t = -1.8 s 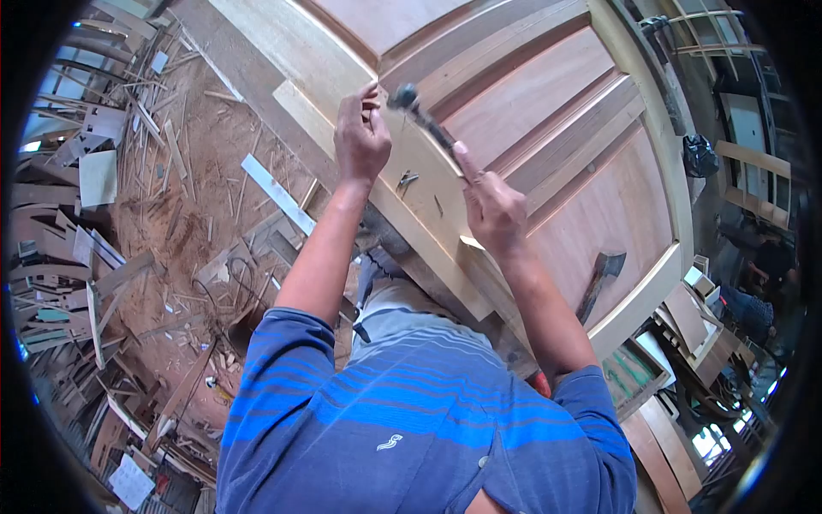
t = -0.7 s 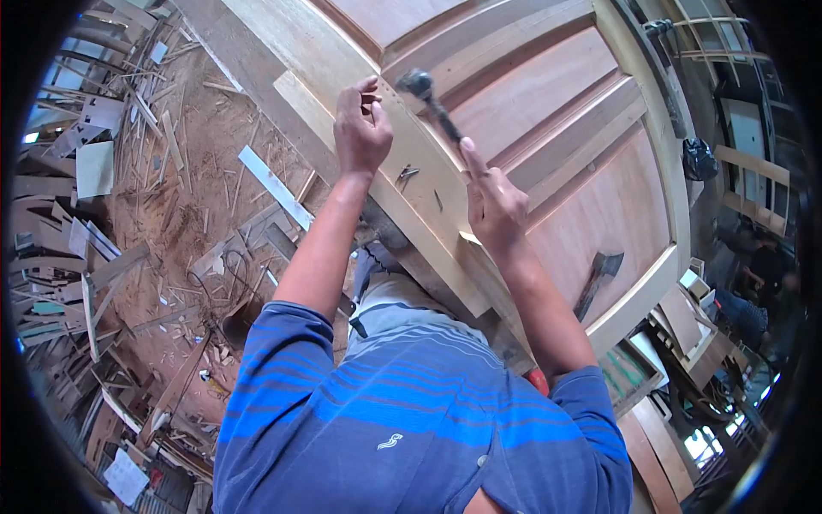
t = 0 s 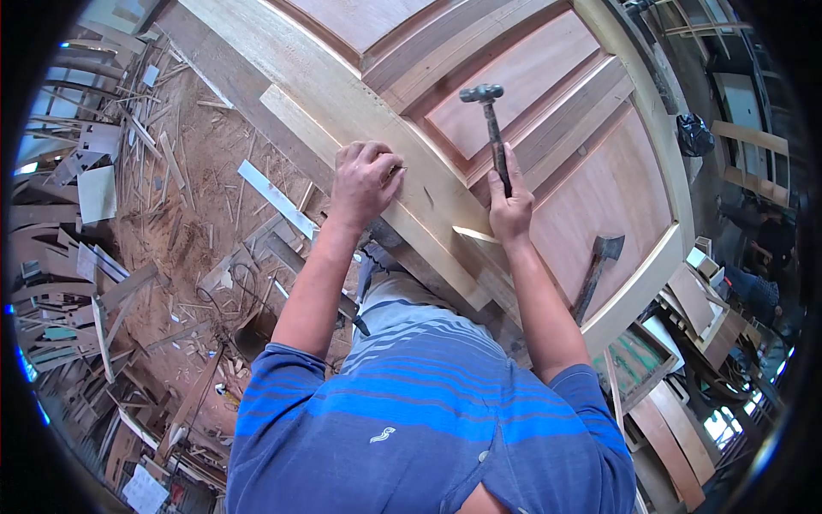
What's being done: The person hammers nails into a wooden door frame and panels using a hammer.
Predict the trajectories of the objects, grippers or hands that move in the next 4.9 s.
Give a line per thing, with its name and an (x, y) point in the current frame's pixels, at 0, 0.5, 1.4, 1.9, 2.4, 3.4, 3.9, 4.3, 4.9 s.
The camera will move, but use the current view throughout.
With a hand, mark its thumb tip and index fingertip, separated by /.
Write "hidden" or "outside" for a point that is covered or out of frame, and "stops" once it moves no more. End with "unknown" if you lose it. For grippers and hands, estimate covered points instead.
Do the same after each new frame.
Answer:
ball-peen hammer: (493, 132) (488, 130) (472, 133) (432, 121) (424, 118) (412, 118) (433, 123) (409, 127) (454, 142)
small nail: hidden (400, 167) (377, 104) (381, 107) (381, 112) hidden hidden hidden hidden
left hand: (400, 173)/(396, 161) (399, 164)/(393, 157) (378, 107)/(375, 98) (381, 111)/(372, 87) (363, 117)/(363, 85) (345, 113)/(341, 66) (346, 119)/(339, 73) (348, 118)/(345, 72) (391, 141)/(393, 135)
right hand: (494, 173)/(511, 143) (492, 172)/(507, 142) (479, 174)/(493, 142) (456, 165)/(460, 128) (453, 165)/(452, 130) (451, 161)/(440, 124) (451, 171)/(450, 140) (456, 174)/(428, 140) (467, 188)/(472, 147)

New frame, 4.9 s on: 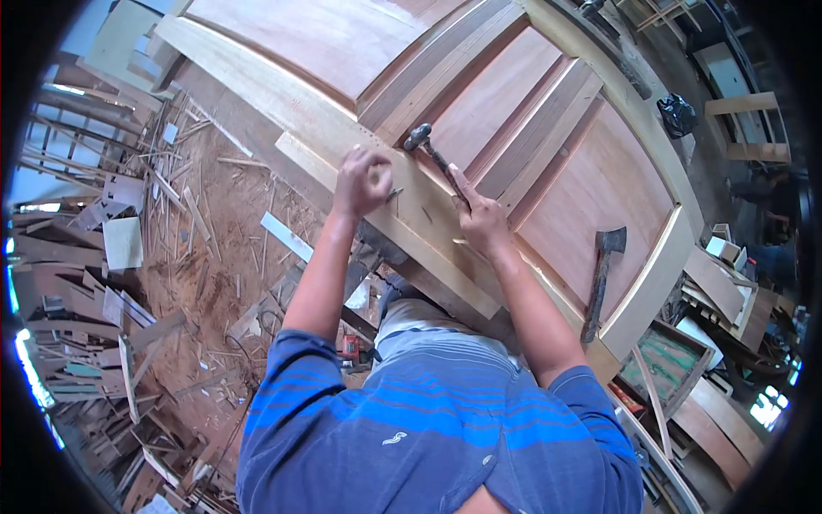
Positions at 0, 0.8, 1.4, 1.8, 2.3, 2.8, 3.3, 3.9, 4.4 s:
ball-peen hammer: (439, 161) (439, 160) (438, 160) (429, 157) (389, 128) (384, 132) (390, 131) (372, 113) (385, 135)
small nail: (394, 193) (356, 138) (355, 127) (354, 127) (357, 132) (355, 132) (358, 134) hidden hidden
left hand: (386, 168)/(387, 163) (353, 143)/(356, 135) (355, 132)/(352, 125) (356, 131)/(349, 121) (358, 133)/(348, 120) (359, 131)/(347, 117) (347, 136)/(338, 113) (329, 140)/(329, 113) (331, 141)/(330, 112)
right hand: (457, 199)/(454, 162) (455, 199)/(454, 162) (453, 199)/(453, 162) (449, 192)/(447, 158) (416, 163)/(404, 129) (417, 167)/(402, 136) (413, 163)/(395, 133) (410, 155)/(389, 121) (416, 171)/(401, 140)

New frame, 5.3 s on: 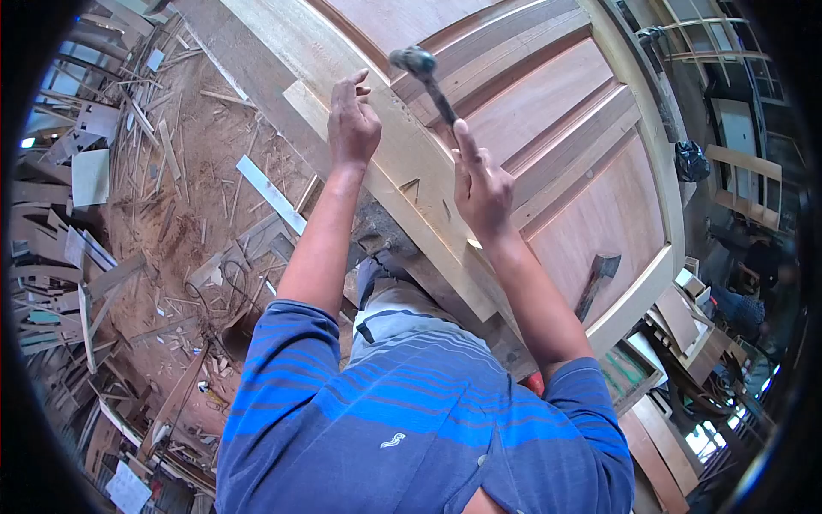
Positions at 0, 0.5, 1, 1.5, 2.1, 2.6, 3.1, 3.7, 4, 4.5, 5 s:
ball-peen hammer: (438, 99) (438, 105) (442, 123) (544, 195) (517, 213) (543, 252) (499, 259) (526, 266) (525, 266) (524, 259) (514, 248)
tapered wooden offcut: (489, 270) (489, 270) (489, 270) (489, 270) (493, 262) (527, 282) (551, 317) stops
small nail: hidden hidden hidden (417, 186) (415, 181) (412, 155) (446, 192) (490, 207) (492, 210) (492, 217) (489, 216)
left hand: (357, 103)/(365, 71) (358, 103)/(365, 73) (363, 101)/(370, 79) (415, 190)/(414, 183) (414, 184)/(410, 177) (406, 161)/(410, 147) (440, 195)/(449, 187) (485, 211)/(486, 204) (488, 213)/(489, 208) (487, 217)/(497, 201) (486, 219)/(498, 199)
right hand: (468, 159)/(461, 120) (467, 165)/(460, 126) (471, 173)/(463, 132) (535, 232)/(555, 207) (484, 264)/(526, 230) (531, 285)/(549, 270) (501, 291)/(514, 269) (517, 296)/(533, 281) (518, 295)/(533, 281) (520, 291)/(538, 274) (515, 283)/(530, 263)

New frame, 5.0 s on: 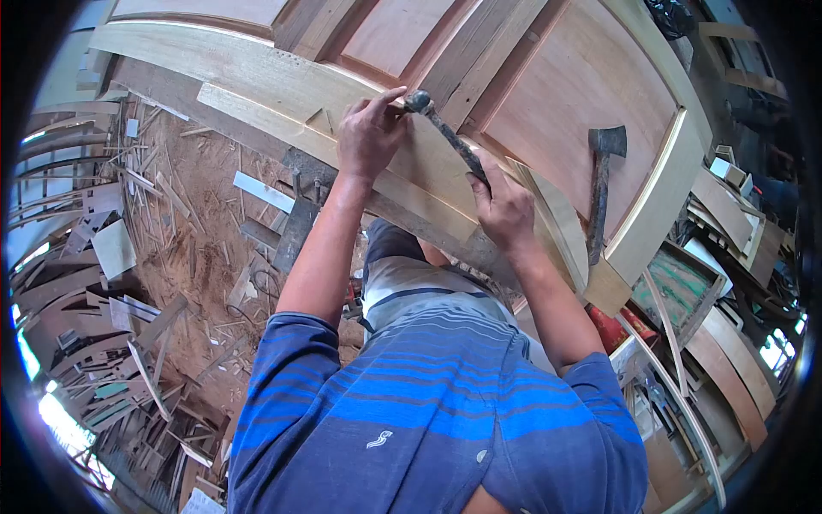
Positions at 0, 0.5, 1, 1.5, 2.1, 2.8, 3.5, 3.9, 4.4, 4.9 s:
ball-peen hammer: (450, 135) (455, 131) (484, 128) (460, 143) (471, 139) (475, 173) (475, 172) (474, 171) (483, 159) (482, 154)
small nail: (315, 116) (315, 116) (315, 116) (315, 116) (315, 116) (315, 114) (426, 117) stops
left hand: (406, 117)/(405, 89) (378, 112)/(386, 81) (375, 113)/(387, 86) (375, 114)/(387, 89) (377, 110)/(386, 86) (316, 116)/(309, 108) (426, 122)/(428, 109) (422, 118)/(421, 104) (426, 124)/(425, 103) (426, 127)/(423, 100)
right hand: (472, 179)/(478, 146) (476, 178)/(484, 142) (478, 183)/(498, 146) (472, 185)/(482, 150) (469, 178)/(479, 137) (484, 214)/(494, 180) (485, 211)/(495, 181) (486, 212)/(495, 183) (491, 202)/(500, 180) (490, 196)/(501, 169)

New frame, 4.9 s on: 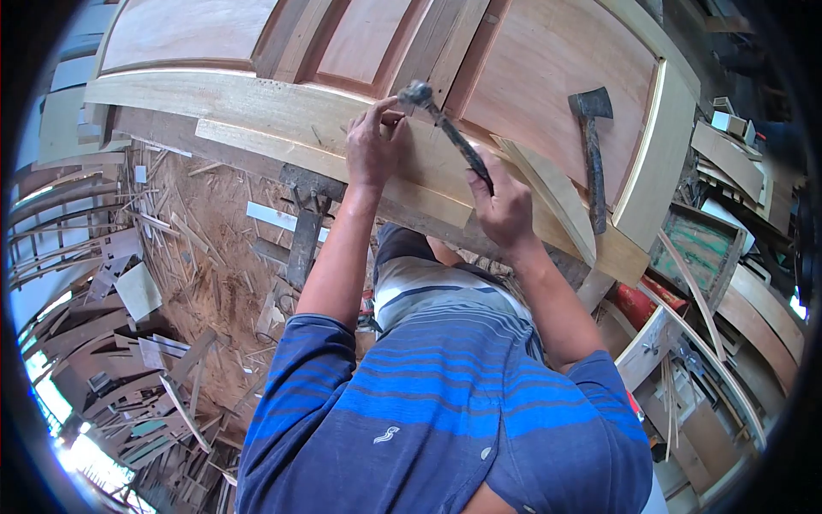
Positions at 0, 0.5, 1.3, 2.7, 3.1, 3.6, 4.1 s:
ball-peen hammer: (453, 134) (471, 126) (483, 129) (448, 135) (463, 151) (469, 160) (482, 157)
small nail: (316, 134) (316, 134) (316, 134) (316, 134) (317, 131) (318, 127) (417, 123)
left hand: (403, 122)/(395, 98) (388, 125)/(385, 95) (372, 129)/(374, 96) (370, 131)/(374, 100) (317, 138)/(310, 127) (323, 130)/(315, 126) (415, 124)/(416, 117)
right hand: (469, 172)/(476, 145) (476, 174)/(486, 146) (474, 184)/(487, 157) (459, 174)/(469, 160) (482, 194)/(492, 176) (484, 198)/(496, 189) (491, 192)/(501, 188)

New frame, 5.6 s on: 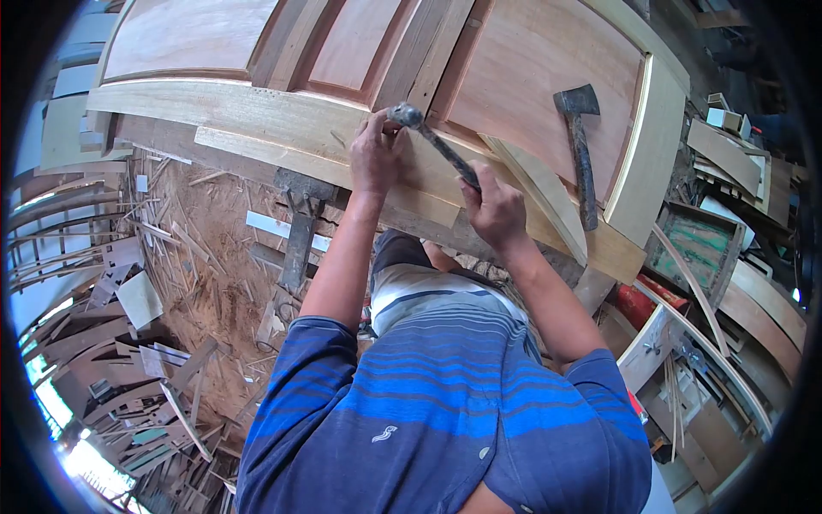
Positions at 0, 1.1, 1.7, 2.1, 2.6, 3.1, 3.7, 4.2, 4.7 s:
ball-peen hammer: (441, 146) (442, 149) (446, 147) (449, 152) (454, 150) (459, 144) (465, 141) (465, 143) (461, 147)
small nail: (338, 139) (338, 139) (339, 138) (340, 137) (362, 134) (385, 131) (402, 124) (412, 127) (410, 129)
left hand: (402, 134)/(394, 111) (370, 136)/(371, 104) (343, 142)/(341, 125) (334, 149)/(342, 141) (327, 138)/(332, 135) (384, 132)/(381, 122) (406, 128)/(401, 120) (413, 133)/(410, 121) (412, 135)/(402, 110)
right hand: (459, 182)/(468, 164) (458, 181)/(470, 175) (462, 180)/(473, 166) (470, 181)/(481, 173) (470, 179)/(480, 172) (471, 173)/(480, 166) (477, 171)/(486, 169) stops

